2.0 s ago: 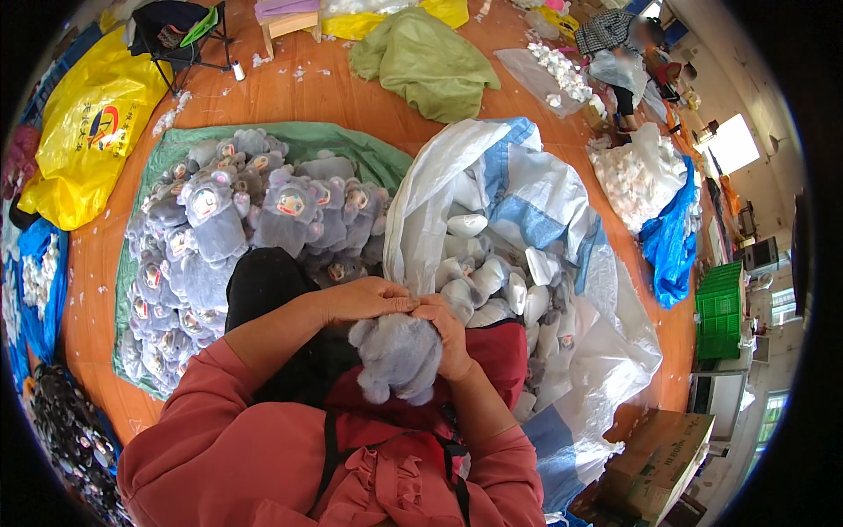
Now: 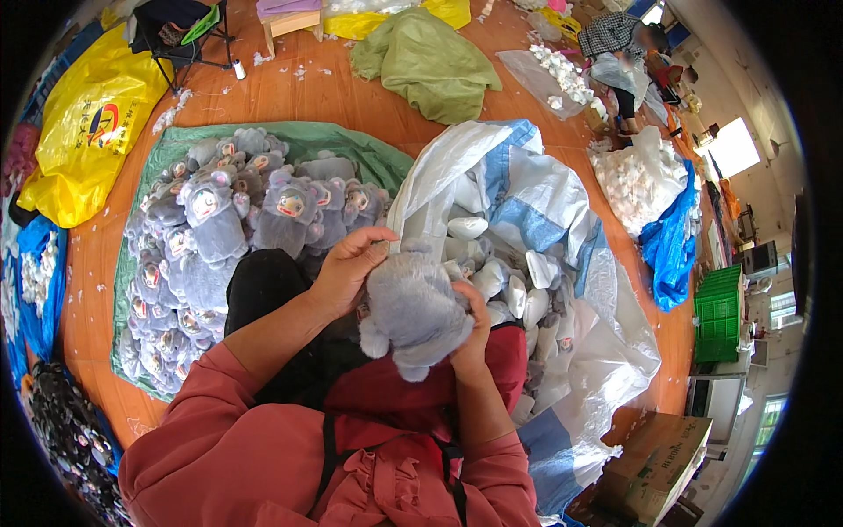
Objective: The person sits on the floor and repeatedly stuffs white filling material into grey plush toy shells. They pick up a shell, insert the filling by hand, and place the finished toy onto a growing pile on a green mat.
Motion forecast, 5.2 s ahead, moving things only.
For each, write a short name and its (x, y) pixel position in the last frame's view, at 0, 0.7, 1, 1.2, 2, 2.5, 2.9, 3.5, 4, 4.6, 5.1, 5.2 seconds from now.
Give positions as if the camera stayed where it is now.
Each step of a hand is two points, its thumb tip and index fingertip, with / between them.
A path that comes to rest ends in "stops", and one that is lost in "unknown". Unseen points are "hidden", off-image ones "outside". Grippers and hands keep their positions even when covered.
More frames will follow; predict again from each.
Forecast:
grey plush toy shell: (414, 311) (409, 299) (414, 278) (413, 273) (423, 274) (429, 282) (428, 280) (416, 338) (420, 273) (422, 275) (426, 270) (426, 269)
left hand: (386, 249)/(396, 239) (403, 275)/(395, 249) (400, 270)/(397, 242) (394, 263)/(391, 238) (396, 285)/(393, 249) (409, 317)/(412, 274) (408, 303)/(413, 284) (392, 339)/(402, 327) (390, 286)/(397, 279) (397, 291)/(401, 273) stops
right hand: (435, 312)/(450, 286) (433, 302)/(453, 275) (450, 296)/(452, 283) (449, 300)/(439, 287) (465, 289)/(452, 274) (419, 318)/(425, 304) (450, 303)/(463, 285) (433, 318)/(434, 309) (476, 299)/(478, 295) (436, 307)/(441, 308) stops

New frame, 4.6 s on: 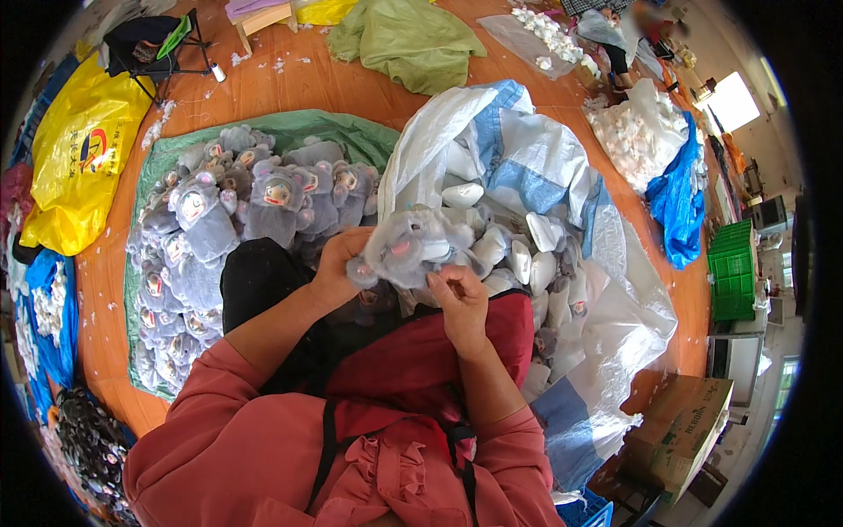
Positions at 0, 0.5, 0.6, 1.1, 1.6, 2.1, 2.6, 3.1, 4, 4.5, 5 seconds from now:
grey plush toy shell: (411, 248) (416, 242) (416, 241) (411, 248) (408, 248) (408, 255) (396, 253) (417, 261) (426, 250) (429, 261) (433, 269)
left hand: (386, 267)/(390, 248) (392, 267)/(396, 254) (390, 264)/(395, 252) (386, 266)/(386, 249) (382, 262)/(385, 248) (380, 264)/(381, 247) (372, 256)/(375, 240) (389, 261)/(390, 239) (394, 256)/(401, 235) (397, 264)/(406, 251) (408, 275)/(405, 267)
right hand: (430, 280)/(435, 280) (422, 283)/(429, 275) (427, 279)/(433, 273) (436, 272)/(439, 272) (432, 273)/(437, 261) (425, 282)/(420, 271) (420, 281)/(419, 272) (436, 287)/(435, 273) (447, 274)/(445, 265) (437, 281)/(436, 280) (439, 286)/(439, 285)

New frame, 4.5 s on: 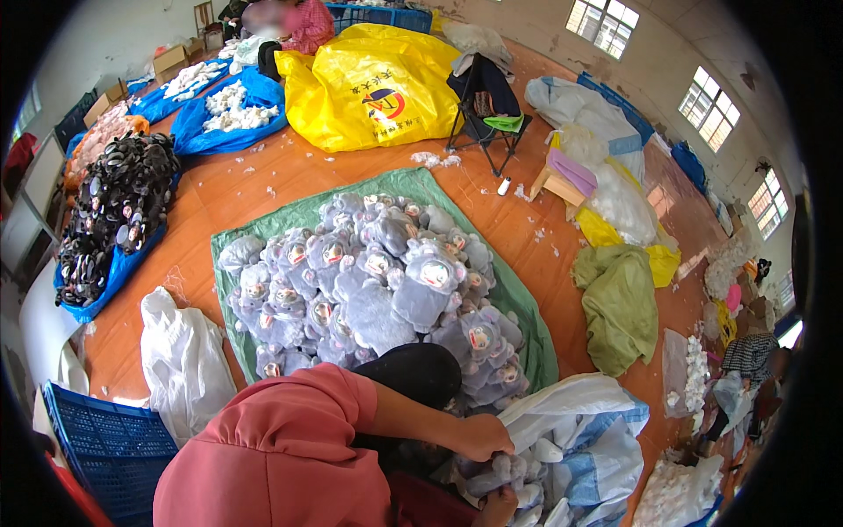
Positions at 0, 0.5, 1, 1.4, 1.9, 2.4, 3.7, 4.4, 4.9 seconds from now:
grey plush toy shell: (503, 472) (500, 478) (501, 476) (504, 475) (498, 473) (489, 459) (488, 465) (498, 458) (488, 466)
left hand: (489, 456)/(503, 454) (488, 467)/(492, 462) (490, 461)/(501, 458) (489, 457)/(508, 457) (485, 456)/(502, 458) (482, 440)/(500, 440) (489, 452)/(511, 448) (487, 455)/(495, 448) (481, 480)/(506, 467)
right hand: (490, 485)/(488, 483) (487, 488)/(485, 487) (491, 488)/(491, 487) (493, 490)/(495, 484) (486, 488)/(494, 482) (497, 481)/(497, 481) (489, 488)/(500, 483) (494, 478)/(532, 479) (481, 481)/(527, 471)

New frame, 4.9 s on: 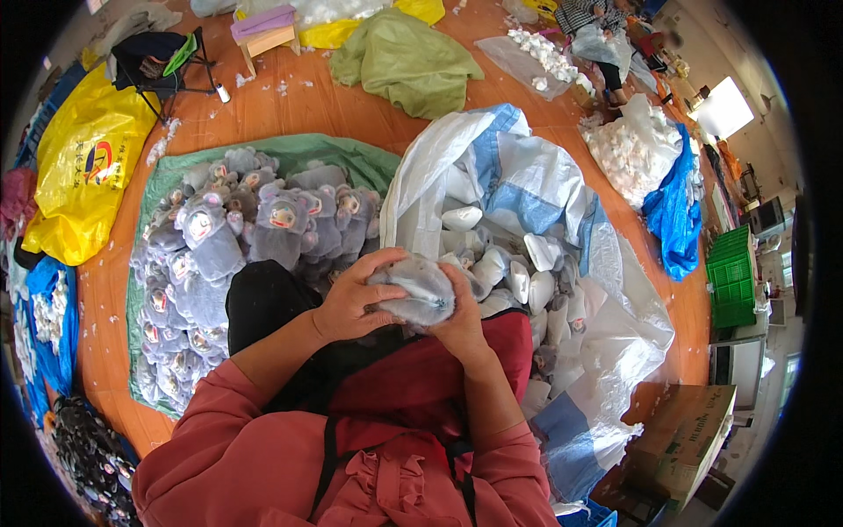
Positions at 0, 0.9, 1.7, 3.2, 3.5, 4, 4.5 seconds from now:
grey plush toy shell: (416, 290) (263, 194) (279, 189) (298, 211) (286, 218) stops
grey plush toy shell with white lining: hidden hidden hidden hidden (533, 351) (476, 277) (391, 293)
left hand: (400, 321)/(401, 291) (268, 242)/(276, 210) (292, 218)/(285, 190) (338, 251)/(352, 222) (402, 282)/(417, 261) (427, 317)/(445, 262) (399, 297)/(395, 252)
right hand: (411, 315)/(437, 267) (437, 290)/(436, 276) (547, 299)/(548, 297) (505, 326)/(524, 344) (539, 348)/(548, 361) (506, 285)/(543, 245) (417, 294)/(424, 252)

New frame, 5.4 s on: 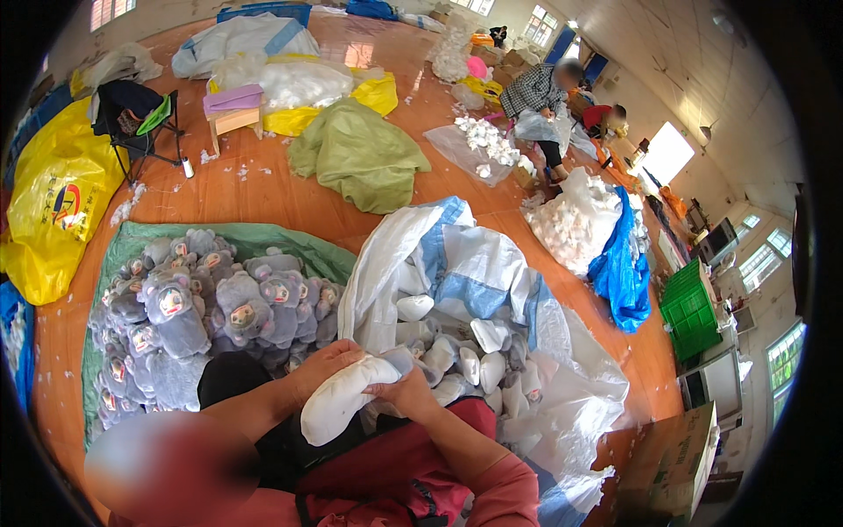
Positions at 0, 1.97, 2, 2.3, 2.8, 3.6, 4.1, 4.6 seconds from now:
grey plush toy shell with white lining: (350, 393) (358, 396) (359, 398) (353, 402) (369, 395) (394, 359) (379, 349) (372, 339)
left hand: (357, 350)/(364, 358) (360, 375)/(366, 359) (361, 378)/(367, 361) (359, 380)/(363, 363) (365, 381)/(371, 361) (389, 389)/(401, 355) (371, 368)/(359, 333) (352, 339)/(342, 317)
right hand: (361, 391)/(370, 366) (399, 379)/(370, 363) (396, 379)/(367, 363) (368, 387)/(359, 369) (364, 377)/(367, 361) (395, 348)/(406, 340) (392, 357)/(404, 343) (368, 363)/(379, 352)

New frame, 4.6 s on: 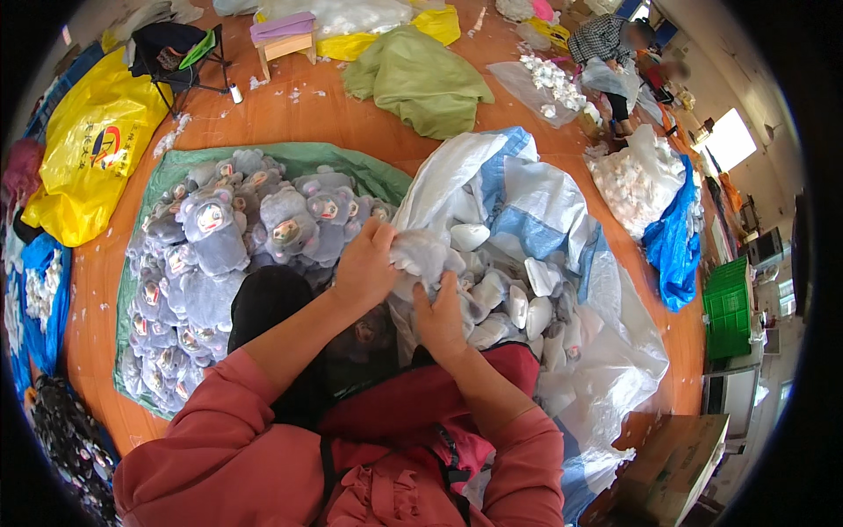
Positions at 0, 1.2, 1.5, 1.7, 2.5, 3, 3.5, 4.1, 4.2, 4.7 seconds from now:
grey plush toy shell with white lining: (421, 261) (417, 304) (398, 313) (387, 310) (389, 306) (411, 308) (403, 299) (420, 319) (416, 314) (399, 301)
left hand: (400, 259)/(391, 235) (403, 304)/(415, 267) (389, 298)/(400, 280) (379, 291)/(383, 272) (387, 295)/(403, 286) (386, 298)/(405, 287) (373, 282)/(374, 265) (399, 294)/(404, 265) (395, 286)/(402, 260) (381, 288)/(389, 267)
right hand: (413, 288)/(427, 277) (438, 298)/(450, 293) (417, 324)/(425, 315) (390, 346)/(391, 335) (424, 300)/(427, 293) (459, 304)/(460, 293) (468, 286)/(466, 285) (482, 282)/(483, 290) (476, 288)/(476, 294) (417, 306)/(421, 288)

